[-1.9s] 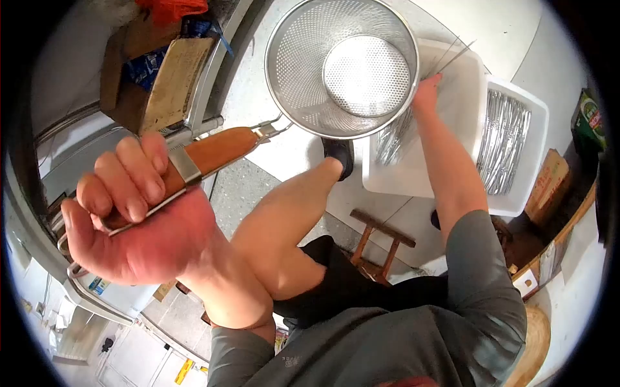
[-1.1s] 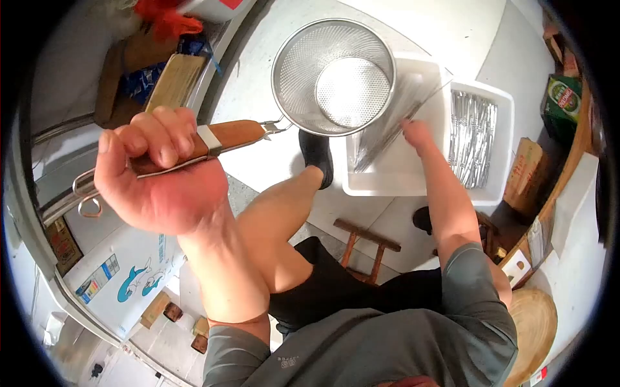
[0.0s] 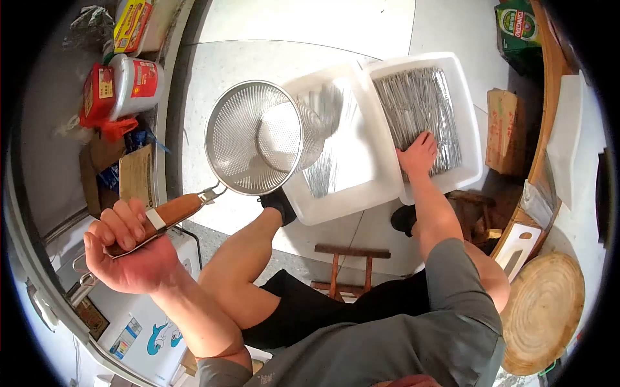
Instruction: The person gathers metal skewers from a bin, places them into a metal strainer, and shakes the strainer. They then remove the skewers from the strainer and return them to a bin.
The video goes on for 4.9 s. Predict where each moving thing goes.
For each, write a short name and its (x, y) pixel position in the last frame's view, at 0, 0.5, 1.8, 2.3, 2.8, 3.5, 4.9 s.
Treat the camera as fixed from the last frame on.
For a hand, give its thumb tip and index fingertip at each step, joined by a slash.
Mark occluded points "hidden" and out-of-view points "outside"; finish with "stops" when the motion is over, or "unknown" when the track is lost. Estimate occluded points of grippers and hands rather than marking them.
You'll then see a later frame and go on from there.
metal mesh strainer with wooden handle: (256, 138) (274, 135) (244, 177) (236, 174) (209, 247) (242, 289) (257, 325)
bundle of metal skewers: hidden hidden (411, 132) (408, 133) (407, 139) (432, 214) (383, 180)
left hand: (87, 235)/(113, 251) (92, 229)/(120, 246) (102, 243)/(130, 253) (100, 241)/(127, 253) (111, 246)/(140, 262) (197, 250)/(200, 254) (205, 303)/(212, 302)
right hand: (402, 150)/(429, 133) (400, 145)/(421, 126) (410, 140)/(411, 135) (402, 142)/(404, 138) (404, 144)/(406, 152) (424, 229)/(424, 222) (368, 197)/(370, 175)

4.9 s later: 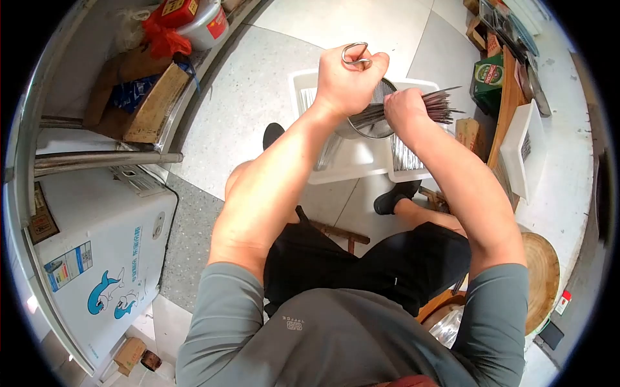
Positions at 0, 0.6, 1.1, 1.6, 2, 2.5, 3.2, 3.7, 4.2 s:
metal mesh strainer with wooden handle: (371, 116) (371, 114) (387, 119) (394, 127) (399, 124) (383, 92) (403, 73) (400, 80) (384, 95)
bundle of metal skewers: (407, 106) (415, 108) (410, 112) (425, 84) (424, 84) (412, 95) (439, 62) (433, 67) (404, 88)
left hand: (382, 57)/(363, 75) (381, 53)/(363, 71) (395, 65)/(383, 83) (406, 87)/(400, 94) (411, 82)/(398, 93) (363, 34)/(354, 54) outside/(361, 44) (348, 0)/(344, 41) (349, 33)/(342, 60)
right hand: (398, 115)/(398, 106) (384, 132)/(386, 121) (417, 110)/(425, 107) (407, 73)/(450, 94) (411, 74)/(415, 76) (421, 73)/(419, 77) (451, 27)/(443, 44) (445, 30)/(436, 49) (420, 56)/(414, 67)

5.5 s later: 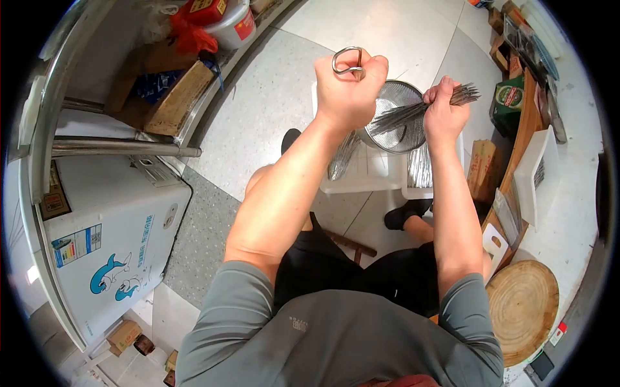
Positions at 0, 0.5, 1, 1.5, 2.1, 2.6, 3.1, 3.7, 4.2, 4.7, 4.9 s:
metal mesh strainer with wooden handle: (394, 116) (392, 117) (394, 118) (397, 119) (430, 108) (395, 116) (407, 115) (413, 123) (414, 126) (432, 123) (437, 119)
bundle of metal skewers: (420, 108) (414, 109) (419, 110) (419, 110) (486, 90) (430, 101) (433, 107) (420, 111) (433, 114) (477, 138) (523, 169)
left hand: (382, 63)/(375, 82) (379, 62)/(373, 86) (386, 70)/(372, 88) (376, 63)/(372, 84) (355, 45)/(364, 82) (369, 53)/(366, 80) (396, 71)/(384, 89) (398, 69)/(389, 90) (391, 72)/(385, 95) (383, 63)/(381, 82) (383, 58)/(375, 77)
right hand: (440, 80)/(435, 83) (423, 80)/(420, 88) (442, 80)/(436, 88) (439, 77)/(434, 86) (527, 52)/(512, 67) (450, 67)/(444, 76) (459, 79)/(449, 86) (418, 88)/(421, 96) (458, 85)/(448, 94) (529, 157)/(520, 154) (551, 207)/(545, 195)

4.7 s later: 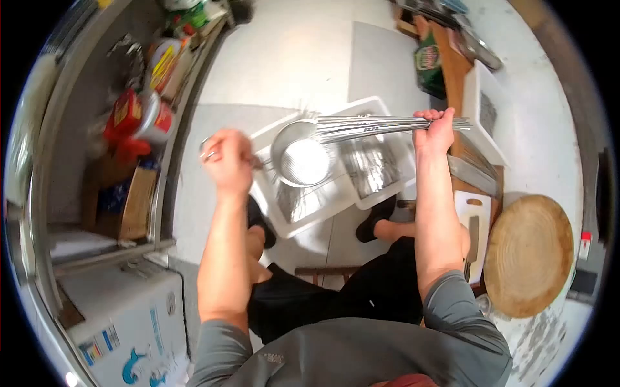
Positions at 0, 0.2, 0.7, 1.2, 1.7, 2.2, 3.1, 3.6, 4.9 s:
metal mesh strainer with wooden handle: (303, 154) (313, 144) (327, 129) (321, 126) (282, 109) (233, 130) (205, 138) (212, 132) (217, 134)
bundle of metal skewers: (387, 126) (460, 123) (514, 127) (494, 113) hidden hidden hidden hidden hidden
loose bunch of thin metal skewers: (295, 197) (295, 197) (295, 197) (295, 197) (295, 197) (295, 197) (295, 197) (297, 165) (292, 146)
left hand: (233, 131)/(239, 148) (231, 126)/(233, 147) (241, 106)/(241, 131) (241, 101)/(249, 121) (182, 119)/(192, 137) (143, 155)/(159, 167) (127, 170)/(148, 178) (124, 171)/(141, 186) (131, 168)/(147, 182)
right hand: (452, 111)/(439, 114) (507, 140)/(495, 133) (538, 116)/(530, 119) (504, 98)/(508, 109) (432, 90)/(432, 87) (324, 196)/(325, 187) (332, 184)/(339, 179) (292, 150)/(314, 153) (294, 130)/(299, 134)

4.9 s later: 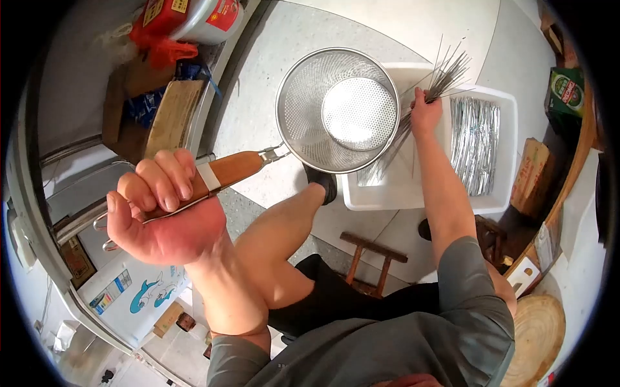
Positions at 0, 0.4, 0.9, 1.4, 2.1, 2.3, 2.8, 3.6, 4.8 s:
metal mesh strainer with wooden handle: (337, 110) (345, 111) (345, 106) (333, 93) (324, 114) (342, 131) (303, 87) (317, 95) (364, 101)
loose bunch of thin metal skewers: (412, 116) (416, 115) (405, 119) (398, 113) (382, 166) (382, 166) (384, 131) (384, 132) (401, 133)
left hand: (111, 198)/(154, 219) (110, 200)/(153, 221) (107, 196)/(146, 219) (107, 176)/(143, 198) (101, 203)/(145, 216) (105, 207)/(151, 220) (98, 189)/(133, 207) (101, 188)/(134, 203) (112, 180)/(154, 203)
right hand: (416, 89)/(420, 95) (418, 89)/(438, 86) (395, 122)/(419, 127) (392, 95)/(406, 103) (412, 156)/(424, 154) (409, 172)/(419, 169) (371, 118)/(402, 114) (370, 116)/(381, 112) (476, 156)/(485, 160)

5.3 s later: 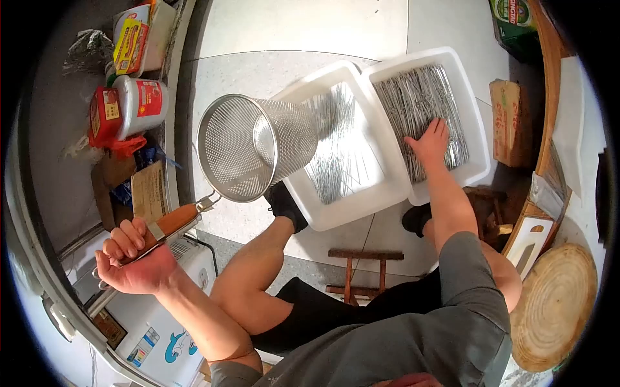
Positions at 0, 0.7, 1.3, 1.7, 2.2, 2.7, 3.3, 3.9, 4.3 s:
metal mesh strainer with wooden handle: (244, 147) (268, 139) (253, 148) (237, 165) (228, 255) (266, 283) (277, 312) (279, 325) (290, 314)
bundle of metal skewers: hidden hidden (448, 118) (439, 124) (437, 165) (447, 220) (406, 219) (405, 194) (397, 231)
left hand: (98, 250)/(124, 264) (108, 226)/(136, 245) (107, 231)/(134, 247) (109, 240)/(136, 254) (157, 247)/(173, 260) (201, 233)/(210, 250) (232, 285)/(239, 288) (243, 302)/(252, 306) (268, 288)/(264, 289)
right hand: (410, 139)/(436, 120) (433, 128)/(450, 115) (444, 123)/(452, 122) (436, 125)/(437, 126) (433, 153)/(433, 156) (441, 226)/(441, 217) (408, 226)/(408, 210) (383, 200)/(383, 176) (355, 245)/(351, 230)

